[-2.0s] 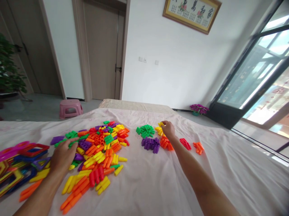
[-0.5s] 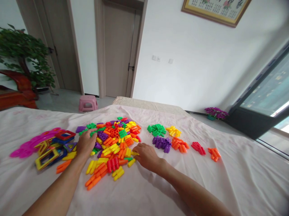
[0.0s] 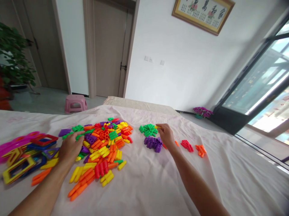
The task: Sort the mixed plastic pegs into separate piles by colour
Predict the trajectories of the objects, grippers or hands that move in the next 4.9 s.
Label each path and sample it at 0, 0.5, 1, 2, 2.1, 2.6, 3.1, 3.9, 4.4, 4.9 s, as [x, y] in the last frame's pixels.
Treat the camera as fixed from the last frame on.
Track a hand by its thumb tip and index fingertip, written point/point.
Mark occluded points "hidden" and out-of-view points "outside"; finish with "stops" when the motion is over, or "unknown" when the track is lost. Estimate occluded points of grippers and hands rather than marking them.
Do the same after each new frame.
yellow single peg: [157, 127] [171, 131] hidden hidden hidden hidden hidden hidden hidden hidden
yellow double peg: [118, 155] [118, 155] [118, 155] [125, 147] [143, 133] [172, 133] hidden hidden hidden hidden
yellow single peg: [122, 165] [122, 165] [122, 165] [122, 165] [122, 165] [122, 165] [122, 165] [128, 156] [175, 129] hidden
right hand: [159, 128]/[156, 125] [174, 135]/[172, 130] [168, 129]/[166, 125] [127, 149]/[126, 145] [146, 134]/[144, 130] [176, 134]/[174, 131] [169, 129]/[167, 126] [129, 158]/[128, 156] [177, 130]/[175, 127] [177, 132]/[174, 127]

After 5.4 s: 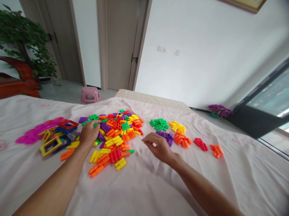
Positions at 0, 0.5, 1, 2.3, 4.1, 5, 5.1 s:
yellow multi-tube peg: [120, 164] [121, 165] [172, 122] hidden hidden hidden hidden
green single peg: [131, 152] [131, 152] [131, 152] hidden [130, 150] [143, 138] [145, 137]
long orange peg cluster: [99, 166] [99, 166] [99, 166] [99, 166] [99, 166] [114, 146] [114, 144]
yellow triple peg: [95, 157] [95, 157] [95, 157] [95, 157] [95, 157] [106, 150] [107, 149]
right hand: [146, 142]/[142, 143] [122, 170]/[121, 166] [169, 123]/[171, 120] [112, 160]/[113, 151] [134, 156]/[130, 150] [145, 141]/[143, 140] [147, 139]/[145, 138]

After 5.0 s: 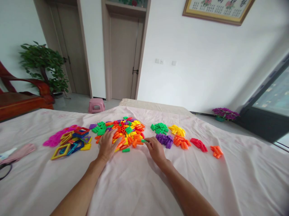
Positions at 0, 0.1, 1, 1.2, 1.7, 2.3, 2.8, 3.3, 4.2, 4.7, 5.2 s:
green single peg: [144, 141] [146, 139] [156, 128] [160, 124] hidden hidden hidden hidden hidden hidden hidden
green single peg: [126, 151] [126, 151] [126, 151] [126, 151] [126, 151] [121, 154] [148, 126] [152, 126] hidden hidden hidden
orange double peg: hidden hidden hidden hidden hidden hidden [135, 143] [135, 143] [136, 145] [159, 129] hidden
long orange peg cluster: [119, 145] [119, 142] [121, 149] stops
left hand: [119, 137]/[117, 130] [114, 135]/[114, 130] [122, 138]/[123, 132] [108, 132]/[108, 128] [107, 132]/[108, 129] [107, 133]/[109, 130] stops
right hand: [145, 142]/[144, 141] [147, 140]/[146, 140] [156, 129]/[155, 128] [160, 125]/[160, 124] [158, 123]/[157, 123] [127, 158]/[127, 154] [150, 130]/[149, 127] [155, 126]/[157, 126] [137, 147]/[137, 144] [160, 129]/[159, 127] unknown

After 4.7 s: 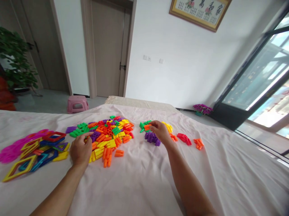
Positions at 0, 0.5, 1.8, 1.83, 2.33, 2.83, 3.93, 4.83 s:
orange double peg: [119, 154] [119, 154] [119, 154] [119, 154] [118, 154] [148, 129] hidden hidden
long orange peg cluster: [107, 157] [107, 157] [107, 157] [107, 157] [107, 157] [107, 157] [107, 157] [119, 145]
left hand: [89, 137]/[91, 134] [90, 137]/[91, 134] [90, 137]/[92, 134] [90, 137]/[92, 134] [90, 137]/[92, 134] [90, 137]/[92, 134] [90, 138]/[93, 134] [112, 143]/[113, 141]

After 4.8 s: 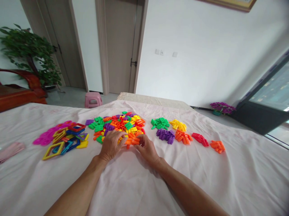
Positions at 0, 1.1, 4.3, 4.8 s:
long orange peg cluster: [133, 140] [184, 138] hidden hidden
right hand: [136, 146]/[137, 140] [187, 138]/[190, 139] [216, 150]/[218, 151] [219, 151]/[225, 151]

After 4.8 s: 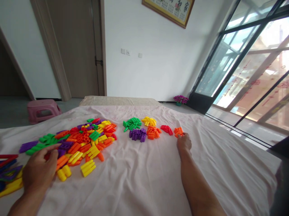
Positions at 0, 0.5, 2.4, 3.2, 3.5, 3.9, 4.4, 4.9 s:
yellow peg: hidden hidden hidden hidden hidden [88, 151] [145, 112] [153, 118]
right hand: [180, 135]/[183, 134] [157, 128]/[156, 128] [162, 133]/[162, 134] [146, 126]/[147, 127] [107, 151]/[99, 146] [92, 155]/[90, 152] [146, 115]/[145, 113] [156, 120]/[154, 117]

